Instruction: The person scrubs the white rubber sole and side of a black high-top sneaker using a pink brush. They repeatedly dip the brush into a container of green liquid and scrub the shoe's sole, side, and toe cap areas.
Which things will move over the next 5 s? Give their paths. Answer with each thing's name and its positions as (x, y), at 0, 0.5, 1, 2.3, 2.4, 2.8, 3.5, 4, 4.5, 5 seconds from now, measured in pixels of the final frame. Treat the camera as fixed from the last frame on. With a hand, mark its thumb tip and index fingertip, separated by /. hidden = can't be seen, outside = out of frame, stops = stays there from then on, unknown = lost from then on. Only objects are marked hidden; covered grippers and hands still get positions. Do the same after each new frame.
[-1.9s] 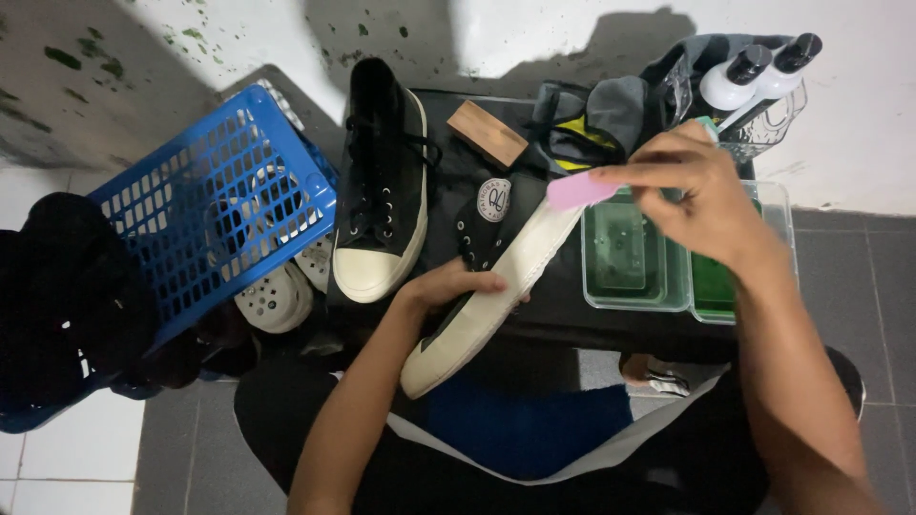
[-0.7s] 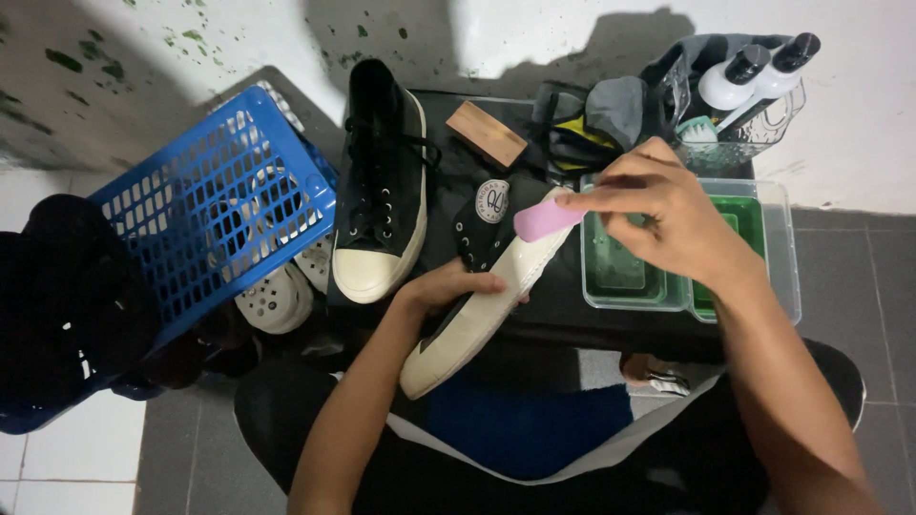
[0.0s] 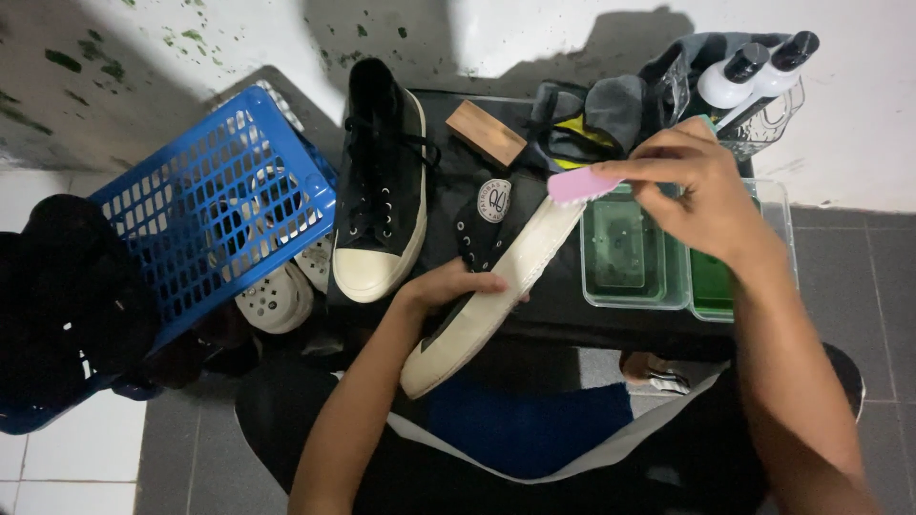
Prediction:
pink scrub brush: (590, 183) (586, 187) (578, 190) (560, 203) (555, 211) (556, 205) (587, 177) (648, 161) (630, 210) (631, 210)
right hand: (636, 180)/(603, 170) (636, 182)/(597, 174) (625, 186)/(588, 179) (608, 202)/(575, 187) (598, 205)/(562, 196) (605, 199)/(564, 197) (633, 174)/(597, 168) (692, 167)/(668, 144) (649, 217)/(630, 201) (651, 216)/(633, 201)

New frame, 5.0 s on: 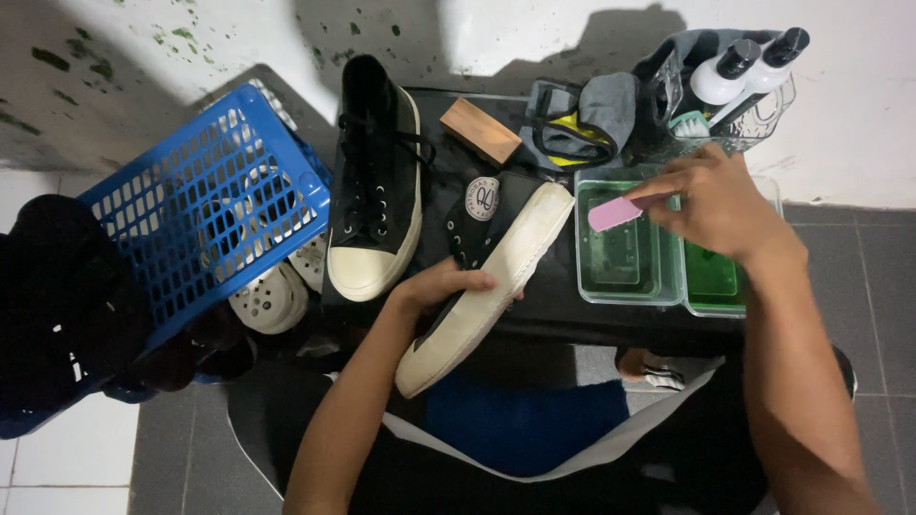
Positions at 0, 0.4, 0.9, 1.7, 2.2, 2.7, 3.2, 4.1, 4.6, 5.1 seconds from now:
pink scrub brush: (627, 207) (634, 194) (610, 189) (570, 201) (565, 212) (561, 221) (583, 189) (559, 212) (558, 209) (550, 221)
left hand: (497, 282)/(520, 286) (494, 282)/(518, 287) (493, 280)/(517, 283) (512, 286)/(507, 286) (501, 289)/(508, 276) (500, 286)/(520, 287) (501, 284)/(522, 287) (511, 291)/(511, 287) (510, 288)/(509, 284) (510, 284)/(502, 287)
right hand: (647, 214)/(629, 198) (670, 194)/(639, 178) (642, 187)/(618, 171) (612, 194)/(578, 187) (614, 212)/(581, 206) (596, 229)/(575, 206) (615, 203)/(601, 181) (597, 205)/(579, 211) (599, 203)/(581, 210) (590, 215)/(569, 223)

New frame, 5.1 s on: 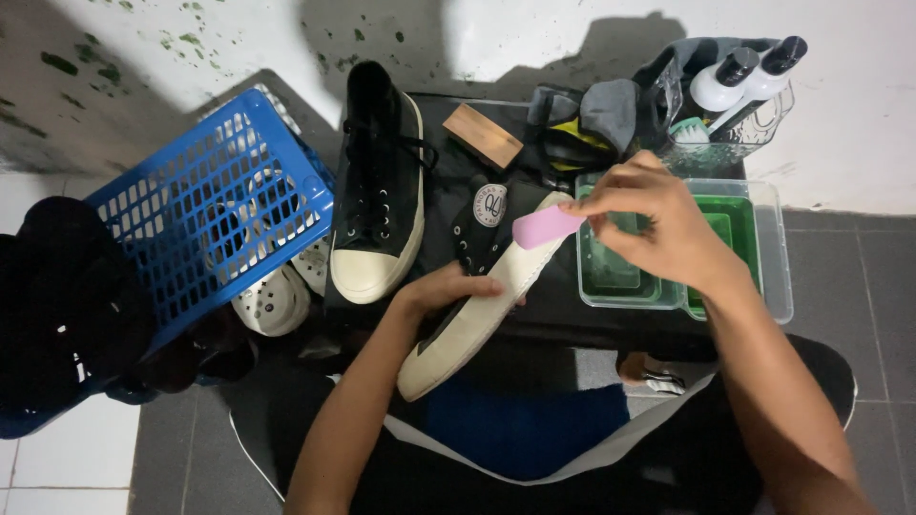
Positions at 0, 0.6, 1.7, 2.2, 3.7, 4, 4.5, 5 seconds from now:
pink scrub brush: (554, 223) (563, 210) (586, 191) (582, 190) (566, 194) (561, 199) (568, 199) (593, 181)
left hand: (514, 286)/(505, 288) (518, 292)/(514, 290) (513, 290)/(514, 285) (508, 289)/(506, 288) (513, 282)/(520, 270) (513, 285)/(517, 275) stops
right hand: (594, 217)/(573, 225) (607, 204)/(583, 211) (614, 192)/(601, 196) (614, 195)/(600, 193) (595, 204)/(577, 194) (595, 204)/(574, 203) (606, 206)/(583, 205) (629, 186)/(605, 183)

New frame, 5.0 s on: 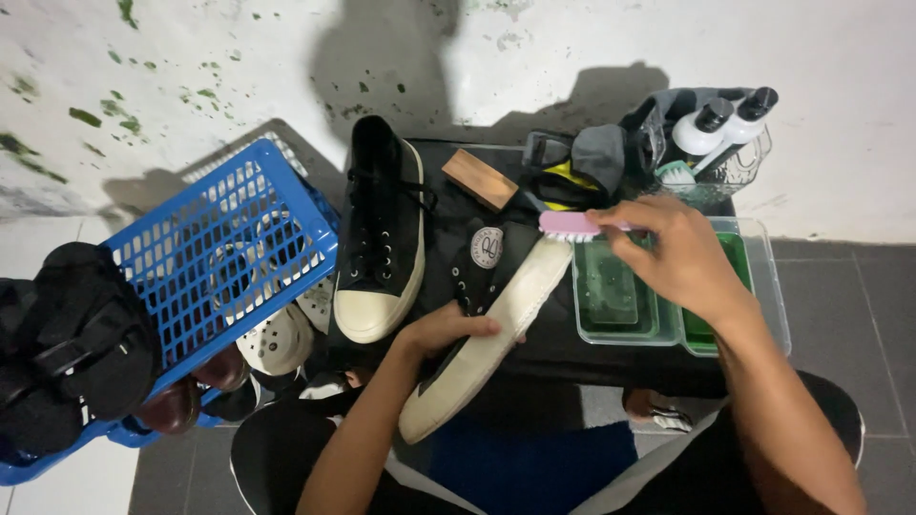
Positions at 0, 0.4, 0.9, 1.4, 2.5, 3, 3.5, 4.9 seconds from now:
pink scrub brush: (580, 223) (575, 227) (566, 226) (567, 227) (561, 224) (555, 223) (537, 225) (548, 197)
left hand: (508, 323)/(513, 314) (509, 322)/(515, 307) (507, 317)/(514, 295) (511, 323)/(517, 306) (496, 319)/(507, 305) (500, 306)/(513, 293) (497, 282)/(515, 299) (458, 274)/(533, 273)
right hand: (613, 228)/(590, 226) (610, 229)/(589, 230) (598, 229)/(582, 232) (599, 229)/(582, 230) (597, 243)/(584, 244) (577, 243)/(573, 242) (568, 244)/(552, 232) (571, 227)/(548, 204)

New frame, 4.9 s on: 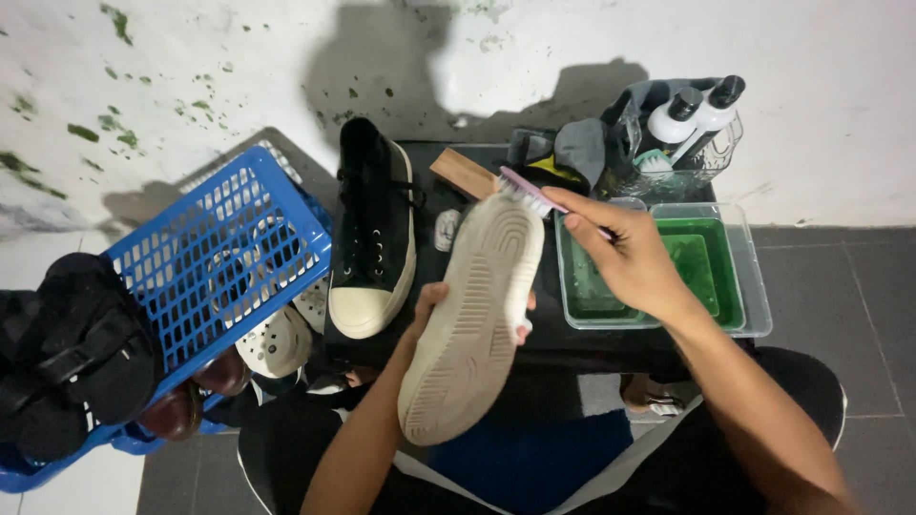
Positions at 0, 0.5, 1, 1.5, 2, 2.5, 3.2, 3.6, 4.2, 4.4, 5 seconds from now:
black high-top sneaker with white sole: (471, 315) (463, 310) (485, 299) (471, 311) (479, 307) (494, 312) (487, 314) (488, 311) (482, 303) stops
pink scrub brush: (537, 197) (543, 200) (557, 177) (539, 206) (541, 198) (562, 209) (566, 236) (573, 240) (578, 248) (572, 236) (571, 230)
left hand: (452, 277)/(526, 273) (429, 265)/(519, 256) (445, 260)/(524, 265) (463, 253)/(535, 272) (470, 260)/(536, 294) (461, 300)/(541, 282) (465, 355)/(491, 316) (480, 378)/(492, 288) (477, 361)/(478, 276) (478, 355)/(476, 275) (472, 359)/(478, 288)
right hand: (560, 226)/(537, 204) (574, 224)/(548, 199) (585, 206)/(563, 169) (570, 236)/(545, 207) (575, 234)/(548, 194) (597, 238)/(570, 209) (608, 254)/(585, 234) (623, 254)/(593, 235) (620, 278)/(595, 253) (616, 262)/(589, 237) (613, 254)/(586, 230)

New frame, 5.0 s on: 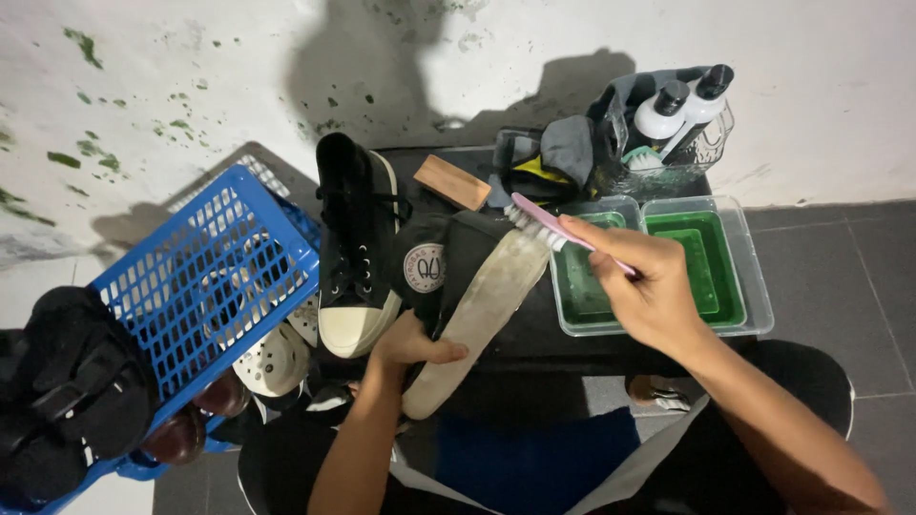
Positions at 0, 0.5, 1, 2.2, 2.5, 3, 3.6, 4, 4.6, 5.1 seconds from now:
black high-top sneaker with white sole: (468, 300) (463, 296) (460, 295) (476, 307) (473, 302) (476, 304) (483, 296) (481, 318) stops
pink scrub brush: (552, 227) (538, 228) (537, 204) (514, 201) (501, 212) (512, 224) (516, 210) (493, 244) (502, 214) (503, 228)
left hand: (463, 363)/(468, 288) (462, 330)/(446, 275) (467, 314)/(457, 278) (447, 290)/(459, 248) (455, 289)/(453, 244) (452, 265)/(430, 235) (469, 266)/(456, 238) (450, 264)/(486, 267) (451, 278)/(483, 276) (448, 277)/(479, 274)
right hand: (597, 250)/(567, 227) (584, 255)/(555, 230) (579, 229)/(552, 206) (544, 244)/(522, 204) (542, 257)/(518, 223) (518, 313)/(524, 223) (504, 274)/(521, 209) (535, 273)/(510, 246) (540, 252)/(518, 223) (542, 264)/(515, 236)

